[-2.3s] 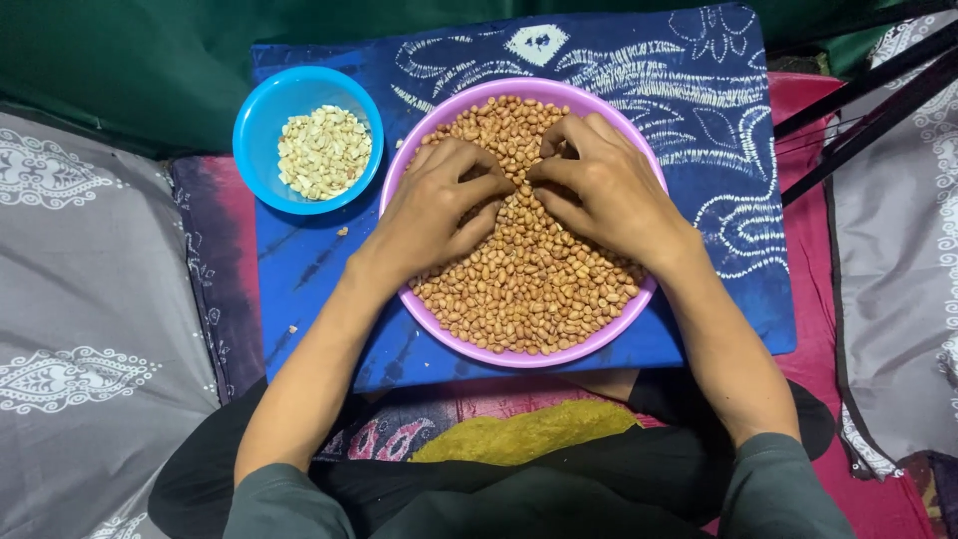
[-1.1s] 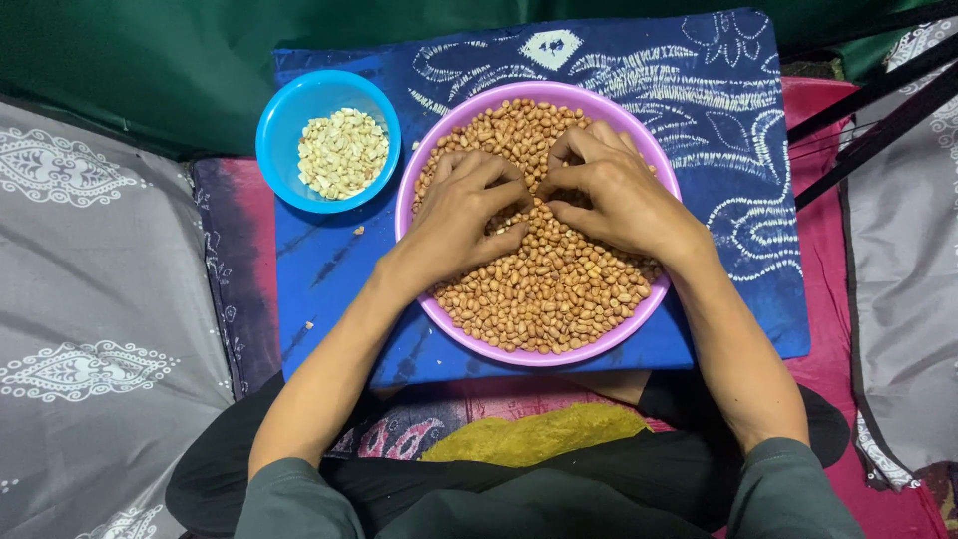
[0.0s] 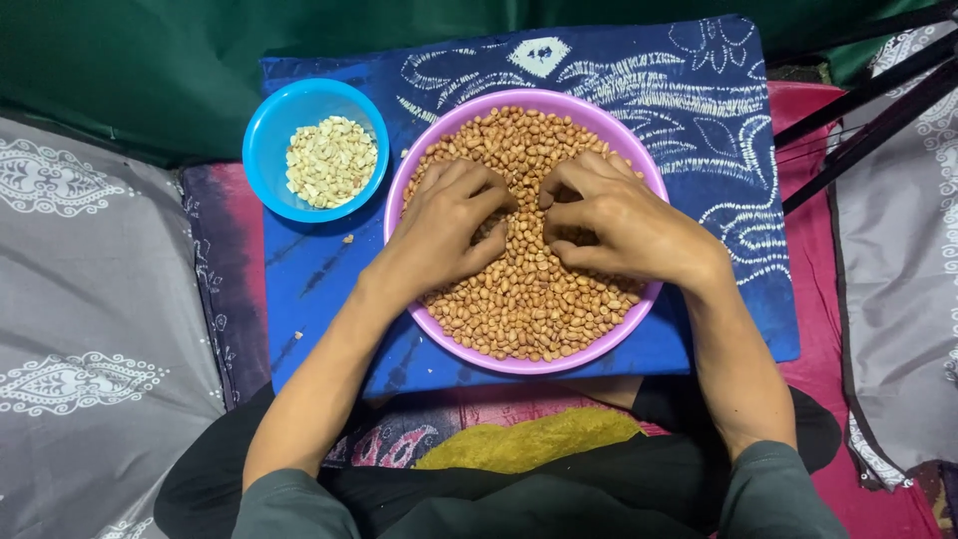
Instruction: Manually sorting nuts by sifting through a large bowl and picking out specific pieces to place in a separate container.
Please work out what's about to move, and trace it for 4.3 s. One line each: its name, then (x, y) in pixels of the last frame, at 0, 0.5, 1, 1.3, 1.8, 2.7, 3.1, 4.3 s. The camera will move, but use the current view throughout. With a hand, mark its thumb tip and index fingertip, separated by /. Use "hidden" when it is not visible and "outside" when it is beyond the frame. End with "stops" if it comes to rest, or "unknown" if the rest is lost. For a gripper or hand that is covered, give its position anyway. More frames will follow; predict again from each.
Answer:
small pale peanut piece: hidden (550, 180) (548, 167) (546, 158) (515, 203) hidden hidden hidden
left hand: (505, 228)/(504, 212) (519, 231)/(511, 217) (501, 200)/(495, 188) (341, 130)/(337, 104) (518, 209)/(520, 174) (441, 202)/(451, 188) (453, 190)/(452, 184) (451, 187)/(449, 184)
right hand: (556, 248)/(550, 237) (553, 181)/(548, 177) (546, 166)/(547, 160) (554, 165)/(550, 149) (519, 201)/(520, 193) (542, 171)/(529, 165) (545, 166)/(531, 164) (530, 188)/(521, 183)

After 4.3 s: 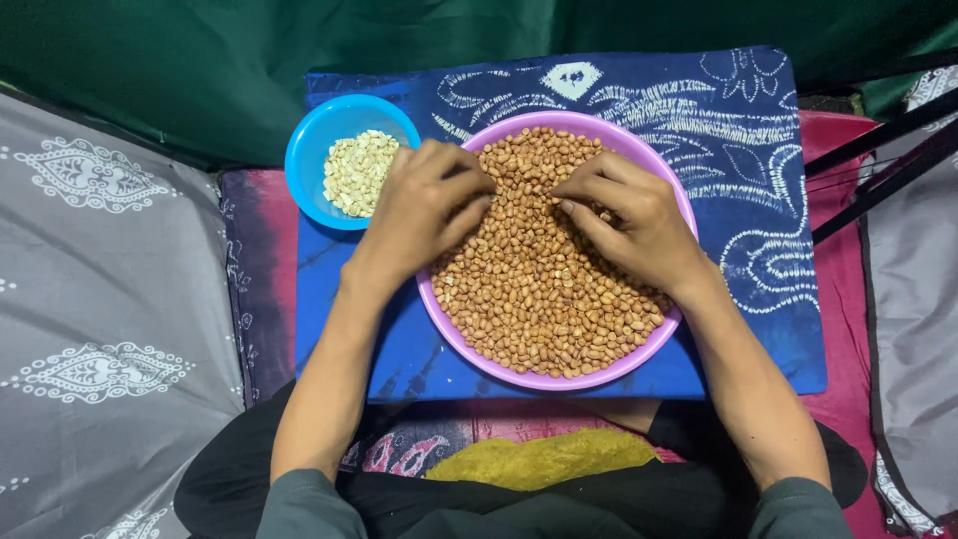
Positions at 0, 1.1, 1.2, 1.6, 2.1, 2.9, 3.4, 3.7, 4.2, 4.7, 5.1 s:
left hand: (490, 198)/(488, 195) (373, 172)/(375, 168) (373, 174)/(377, 168) (530, 247)/(536, 205) (522, 215)/(536, 200) (548, 250)/(554, 230) (556, 259)/(557, 249) (556, 249)/(553, 245) (541, 234)/(538, 226) (351, 144)/(343, 136) (368, 170)/(364, 162)
right hand: (567, 202)/(558, 197) (568, 193)/(560, 187) (569, 194)/(558, 188) (594, 195)/(590, 183) (596, 202)/(571, 202) (592, 209)/(561, 214) (592, 210)/(560, 210) (590, 211)/(561, 209) (570, 221)/(556, 201) stops

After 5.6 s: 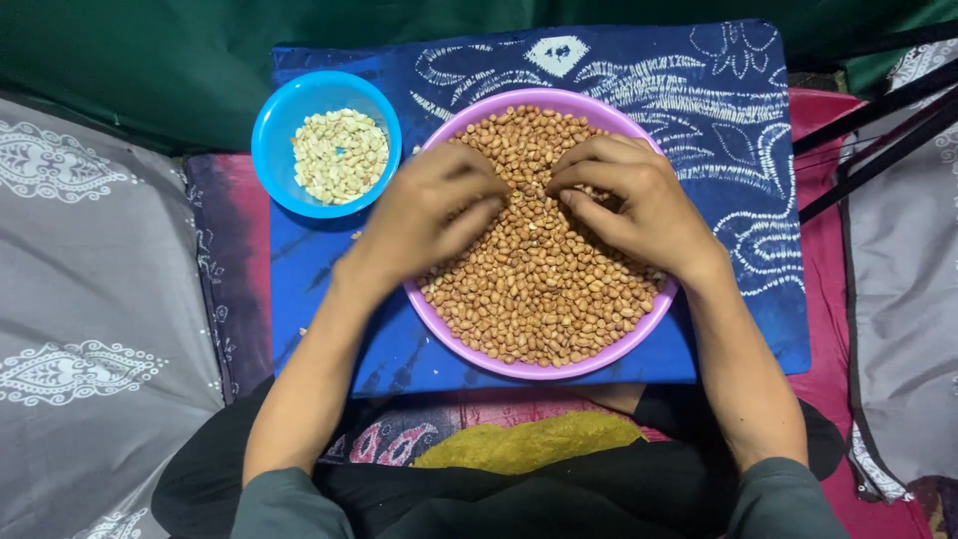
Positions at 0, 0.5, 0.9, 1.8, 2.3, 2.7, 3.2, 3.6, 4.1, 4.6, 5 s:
small pale peanut piece: hidden hidden hidden hidden hidden (551, 195) (542, 207) (525, 206) hidden hidden hidden
left hand: (496, 200)/(501, 199) (532, 235)/(528, 229) (533, 229)/(529, 226) (495, 193)/(502, 180) (328, 166)/(330, 159) (329, 159)/(333, 153) (515, 213)/(528, 193) (532, 216)/(525, 186) (383, 118)/(379, 107) (336, 130)/(331, 121) (353, 159)/(348, 149)
right hand: (563, 199)/(554, 192) (573, 193)/(562, 185) (562, 219)/(553, 207) (554, 211)/(563, 207) (560, 204)/(562, 192) (561, 205)/(558, 193) (541, 210)/(546, 202) (537, 215)/(534, 209) (571, 180)/(566, 168) (573, 176)/(571, 164) (578, 174)/(573, 163)

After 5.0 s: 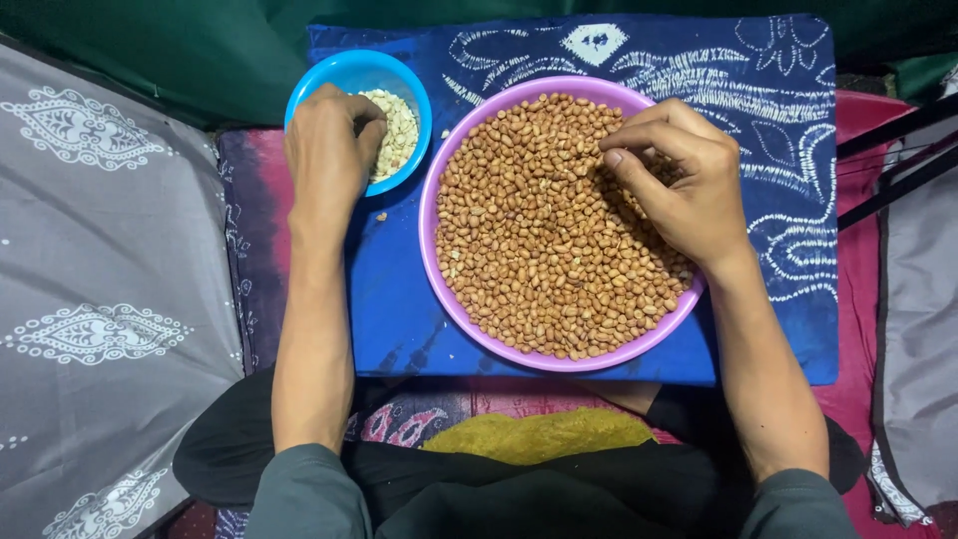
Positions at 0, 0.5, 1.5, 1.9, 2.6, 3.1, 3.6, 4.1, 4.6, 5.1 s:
small pale peanut piece: hidden hidden hidden hidden hidden hidden hidden hidden (564, 173) (551, 190)
left hand: (379, 131)/(375, 120) (543, 198)/(550, 150) (540, 205)/(563, 175) (531, 186)/(560, 159) (536, 211)/(565, 155) (514, 193)/(558, 156) (558, 249)/(569, 174) (554, 238)/(566, 175) (545, 201)/(556, 171) (546, 193)/(550, 174)
right hand: (609, 159)/(606, 146) (639, 154)/(633, 165) (643, 147)/(613, 129) (602, 184)/(572, 180) (618, 134)/(580, 110) (614, 201)/(578, 205) (626, 215)/(605, 206) (595, 214)/(596, 210) (571, 183)/(565, 168) (559, 197)/(555, 186)

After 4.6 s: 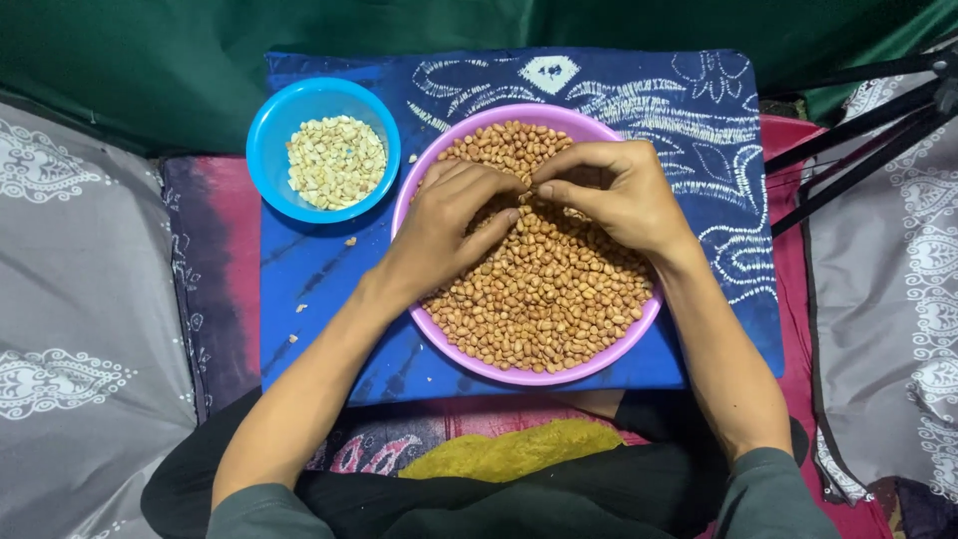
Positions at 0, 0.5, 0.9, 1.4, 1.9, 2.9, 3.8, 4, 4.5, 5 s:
small pale peanut piece: (534, 189) (524, 205) hidden hidden hidden hidden hidden hidden hidden hidden
left hand: (519, 215)/(527, 187) (519, 208)/(522, 189) (377, 104)/(383, 91) (349, 136)/(340, 128) (439, 144)/(443, 130) (445, 157)/(454, 143) (497, 189)/(510, 181) (510, 212)/(514, 205) (509, 227)/(497, 218) (500, 189)/(502, 188)
right hand: (541, 197)/(535, 183) (531, 211)/(527, 201) (574, 160)/(573, 154) (582, 167)/(574, 157) (481, 266)/(477, 258) (459, 270)/(451, 257) (569, 200)/(565, 189) (595, 174)/(581, 172) (587, 187)/(566, 182) (575, 197)/(547, 189)

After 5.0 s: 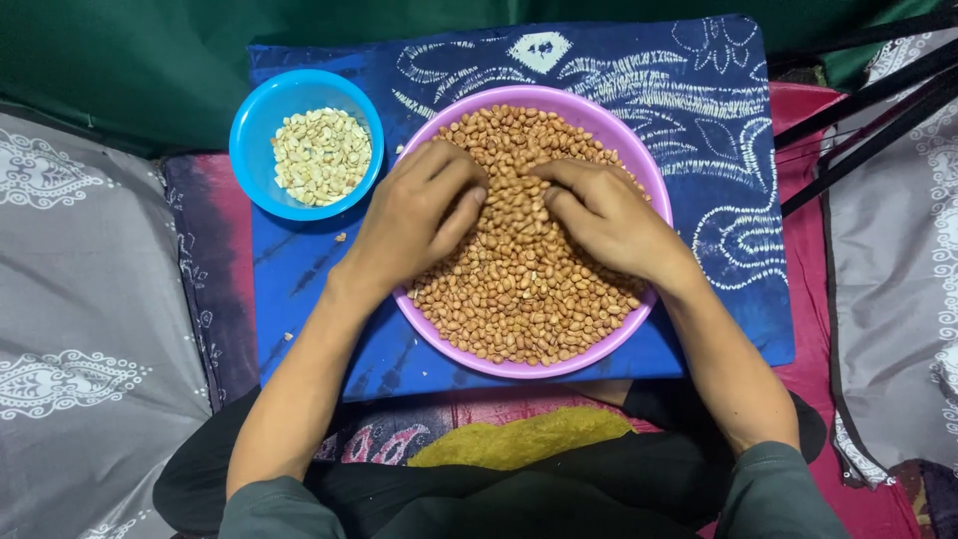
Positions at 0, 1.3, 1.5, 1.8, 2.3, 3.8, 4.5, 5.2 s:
left hand: (479, 191)/(483, 188) (473, 174)/(478, 171) (474, 176)/(477, 170) (475, 177)/(475, 170) (472, 180)/(475, 173) (480, 180)/(485, 181) stops
right hand: (559, 196)/(532, 186) (548, 213)/(516, 210) (535, 268)/(524, 262) (513, 273)/(503, 272) (564, 211)/(553, 205) (563, 211)/(542, 212) (578, 185)/(571, 168) (617, 197)/(618, 183)

